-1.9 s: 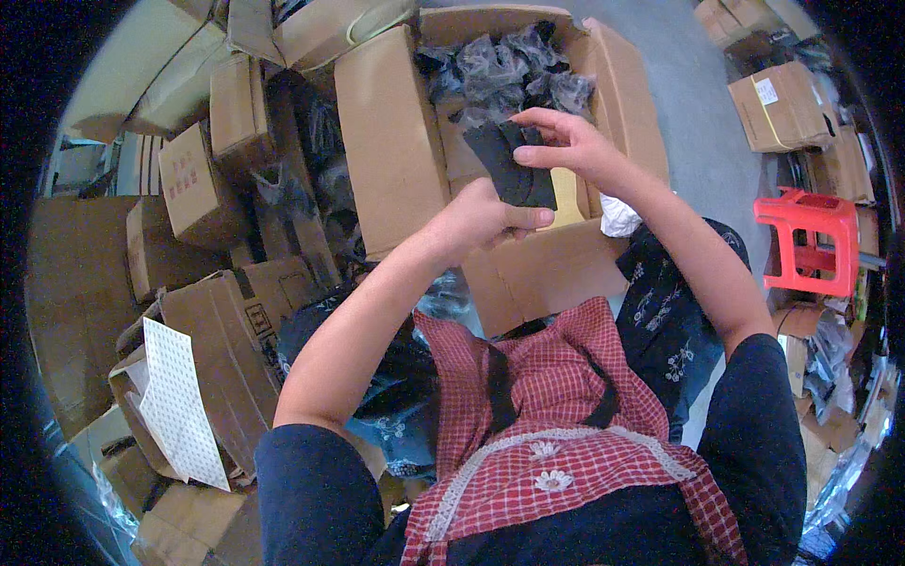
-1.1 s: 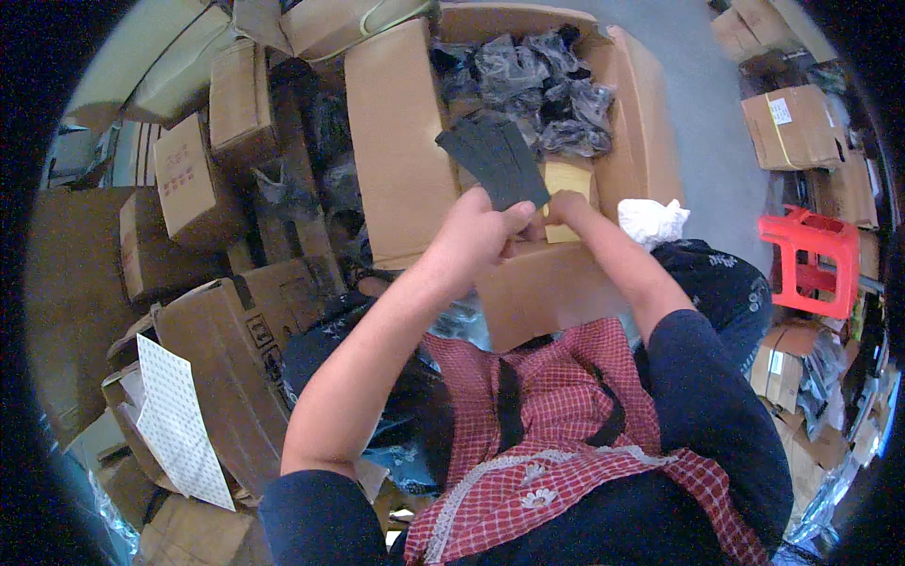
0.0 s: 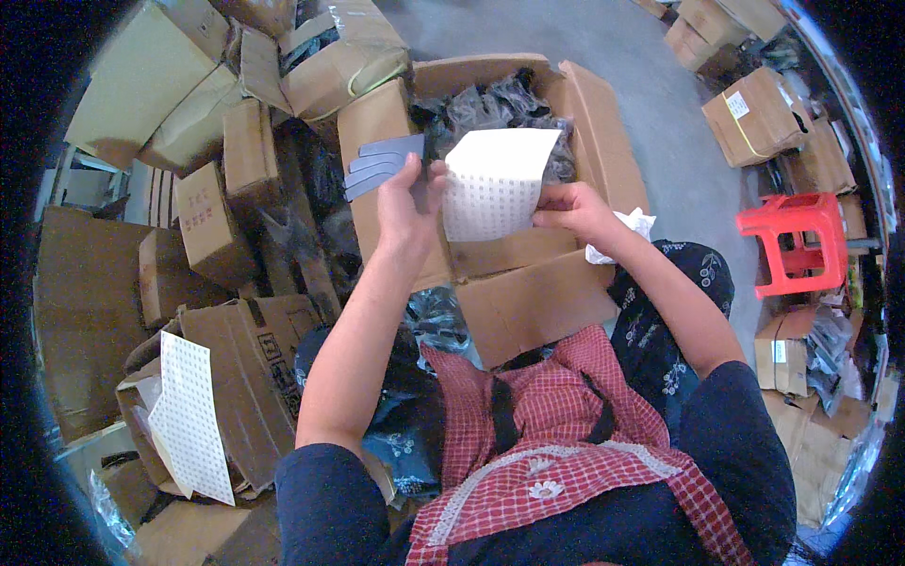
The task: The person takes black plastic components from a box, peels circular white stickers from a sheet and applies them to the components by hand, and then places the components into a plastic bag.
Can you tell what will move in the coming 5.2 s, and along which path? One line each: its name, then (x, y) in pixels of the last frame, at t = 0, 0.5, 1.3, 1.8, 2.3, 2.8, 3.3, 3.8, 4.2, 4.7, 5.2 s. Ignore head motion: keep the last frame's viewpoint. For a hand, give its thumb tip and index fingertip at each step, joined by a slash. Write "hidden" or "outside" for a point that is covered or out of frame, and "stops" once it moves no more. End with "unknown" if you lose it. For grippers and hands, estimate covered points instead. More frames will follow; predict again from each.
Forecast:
stack of black plastic components: (396, 166) (438, 146) (436, 147) (415, 149) (428, 143) (436, 146) (441, 158) (481, 172) (491, 180) (500, 186) (492, 185)
sticker sheet with yellow backing: (496, 184) (520, 246) (546, 205) (526, 196) (519, 211) (510, 217) (511, 236) (527, 268) (524, 282) (531, 290) (518, 287)
left hand: (409, 154)/(426, 158) (470, 157)/(480, 174) (443, 149)/(459, 160) (442, 155)/(453, 162) (469, 164)/(461, 168) (474, 172)/(476, 186) (471, 186)/(476, 197) (512, 215)/(507, 211) (515, 223)/(510, 217) (513, 206)/(519, 213) (510, 217)/(507, 215)
right hand: (538, 222)/(526, 203) (541, 175)/(529, 184) (546, 153)/(539, 158) (539, 159)/(528, 146) (533, 180)/(532, 170) (538, 188)/(546, 176) (532, 194)/(531, 184) (527, 188)/(530, 180) (517, 174)/(533, 174) (508, 180)/(523, 191) (527, 173)/(527, 150)

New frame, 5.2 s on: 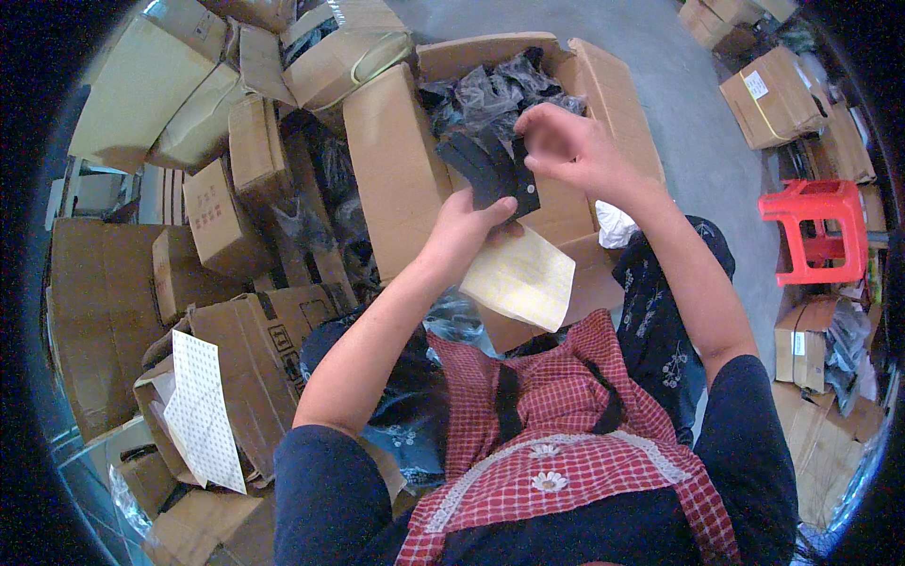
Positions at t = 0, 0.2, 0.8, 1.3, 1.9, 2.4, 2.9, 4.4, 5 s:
stack of black plastic components: (492, 171) (493, 173) (496, 186) (492, 182) (455, 147) (441, 146) (419, 134) (423, 128) (437, 131)
sticker sheet with yellow backing: (519, 277) (520, 280) (527, 292) (527, 286) (522, 238) (518, 243) (517, 192) (492, 234) (517, 222)
left hand: (511, 204)/(510, 202) (516, 206)/(514, 204) (523, 210)/(527, 219) (517, 205)/(520, 214) (484, 171)/(490, 170) (467, 177)/(470, 169) (441, 149)/(453, 146) (454, 146)/(457, 150) (468, 158)/(471, 157)
right hand: (526, 159)/(526, 135) (526, 181)/(511, 154) (522, 185)/(512, 170) (534, 179)/(522, 170) (536, 199)/(535, 175) (529, 233)/(511, 225) (533, 180)/(527, 156) (501, 233)/(470, 192) (510, 176)/(501, 167)

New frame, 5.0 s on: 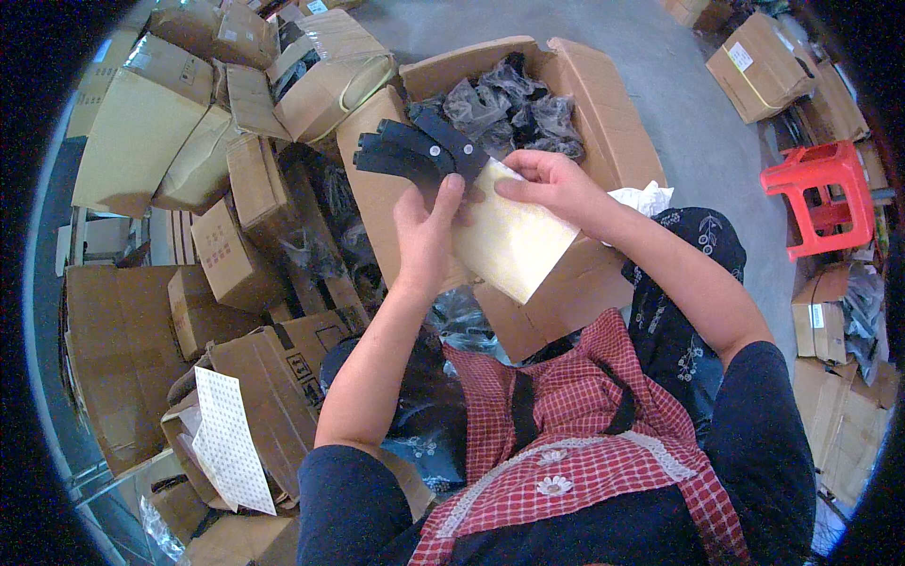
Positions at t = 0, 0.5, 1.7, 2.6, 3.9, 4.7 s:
stack of black plastic components: (423, 154) (424, 157) (452, 161) (541, 218) (541, 199) (526, 198)
sticker sheet with yellow backing: (512, 233) (508, 240) (504, 261) (525, 324) (528, 310) (529, 296)
left hand: (455, 177)/(460, 175) (458, 178)/(462, 182) (480, 189)/(479, 199) (543, 253)/(539, 261) (530, 231)/(528, 225) (523, 220)/(513, 220)
right hand: (499, 189)/(491, 181) (502, 191)/(492, 182) (516, 205)/(511, 190) (536, 187)/(508, 130) (536, 171)/(521, 105) (540, 190)/(507, 153)

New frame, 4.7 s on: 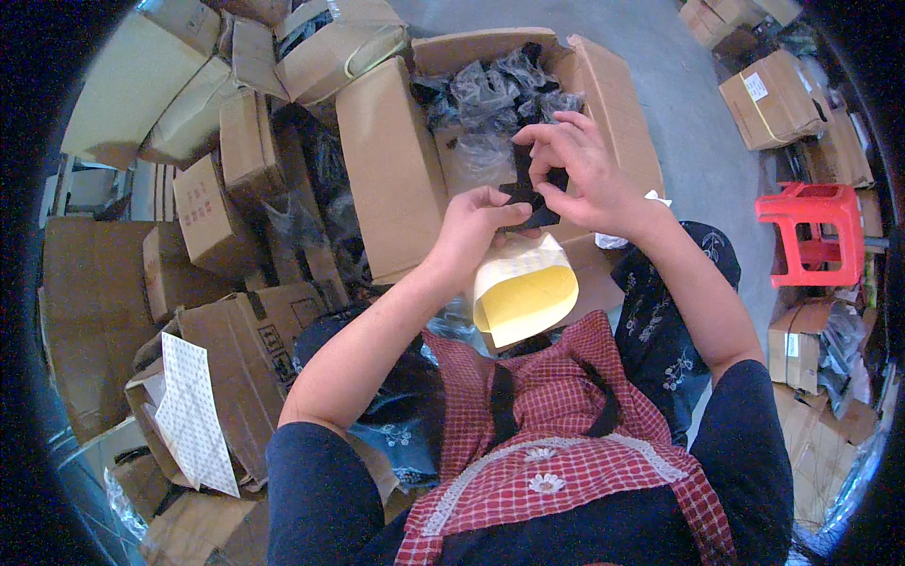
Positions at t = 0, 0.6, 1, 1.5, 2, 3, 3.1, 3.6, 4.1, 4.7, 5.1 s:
stack of black plastic components: (534, 187) (533, 190) (526, 174) (547, 184) (541, 186) (540, 195) (550, 195) (553, 192) (547, 219) (530, 152) (524, 139)
sticker sheet with yellow backing: (523, 289) (520, 285) (516, 266) (523, 279) (513, 276) (511, 289) (515, 293) (513, 292) (485, 287) (510, 263) (526, 250)
left hand: (527, 209)/(516, 208) (527, 208)/(521, 208) (520, 195)/(508, 195) (534, 212)/(522, 209) (531, 210)/(511, 213) (532, 214)/(517, 216) (536, 219)/(522, 219) (539, 217)/(526, 214) (529, 233)/(514, 228) (521, 184)/(505, 185) (519, 181)/(507, 175)
right hand: (550, 181)/(524, 138) (537, 195)/(509, 157) (551, 181)/(526, 135) (551, 183)/(551, 174) (539, 187)/(543, 177) (541, 184)/(549, 156) (545, 183)/(557, 142) (552, 191)/(539, 132) (549, 209)/(528, 164) (547, 169)/(547, 128) (518, 170)/(517, 143)

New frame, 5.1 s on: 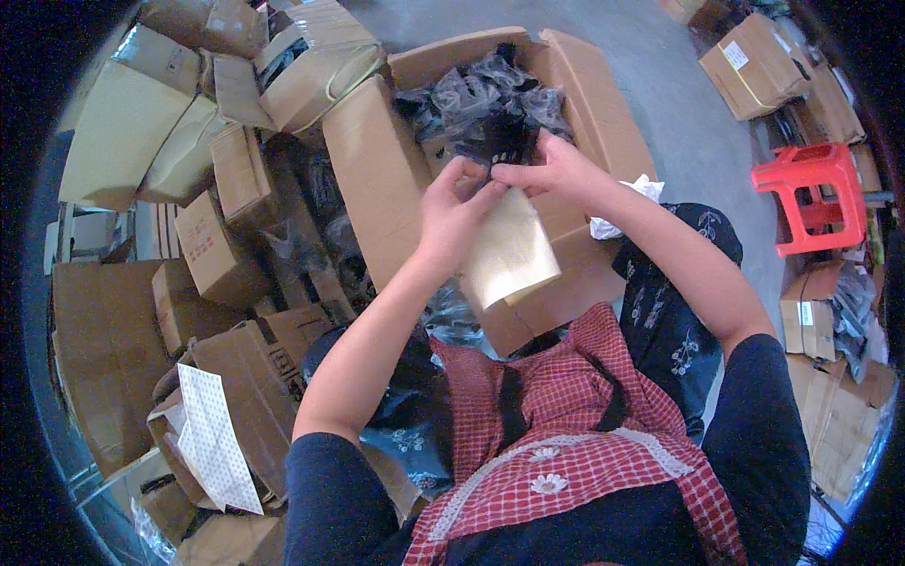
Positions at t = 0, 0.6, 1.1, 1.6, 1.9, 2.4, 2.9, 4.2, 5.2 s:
stack of black plastic components: (502, 141) (546, 127) (509, 189) (517, 207) (516, 185) (485, 167) (481, 154) (503, 189) (494, 156)
sticker sheet with yellow backing: (506, 250) (485, 243) stops
left hand: (502, 184)/(490, 179) (469, 178)/(487, 166) (476, 162)/(515, 171) (489, 175)/(519, 191) (466, 149)/(499, 167) (449, 141)/(484, 137) (453, 140)/(479, 134) (482, 167)/(498, 176) (443, 147)/(465, 152)
right hand: (498, 172)/(497, 146) (554, 140)/(526, 119) (525, 172)/(495, 118) (536, 199)/(509, 164) (551, 174)/(537, 149) (525, 149)/(516, 145) (526, 150)/(517, 145) (529, 145)/(519, 131) (543, 117)/(526, 109)

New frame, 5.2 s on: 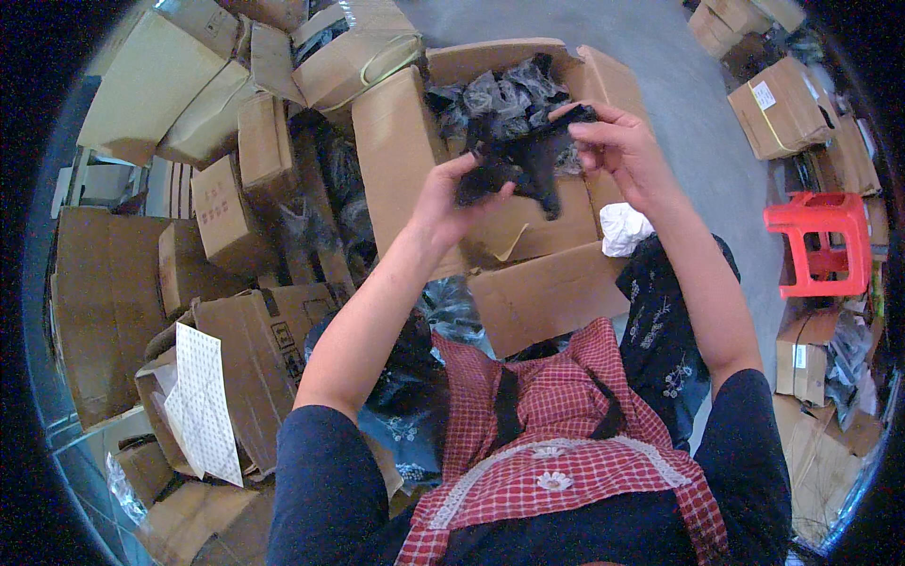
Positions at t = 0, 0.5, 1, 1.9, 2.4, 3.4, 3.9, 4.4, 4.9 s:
stack of black plastic components: (520, 161) (503, 182) (509, 179) (511, 180) (515, 184) (528, 199) (560, 171) (648, 115) (661, 137)
sticker sheet with yellow backing: (502, 241) (502, 241) (502, 241) (502, 241) (502, 241) (502, 241) (518, 235) (530, 231) (612, 220)
left hand: (471, 146)/(492, 154) (493, 159)/(507, 167) (489, 151)/(511, 155) (491, 151)/(504, 147) (498, 154)/(510, 147) (495, 173)/(530, 177) (512, 164)/(559, 207) (511, 254)/(506, 242) (495, 193)/(491, 160)
right hand: (574, 130)/(559, 121) (557, 224)/(539, 221) (550, 219)/(534, 220) (558, 209)/(536, 215) (565, 211)/(542, 222) (524, 205)/(518, 171) (560, 154)/(541, 158) (657, 115)/(646, 97) (672, 116)/(649, 120)

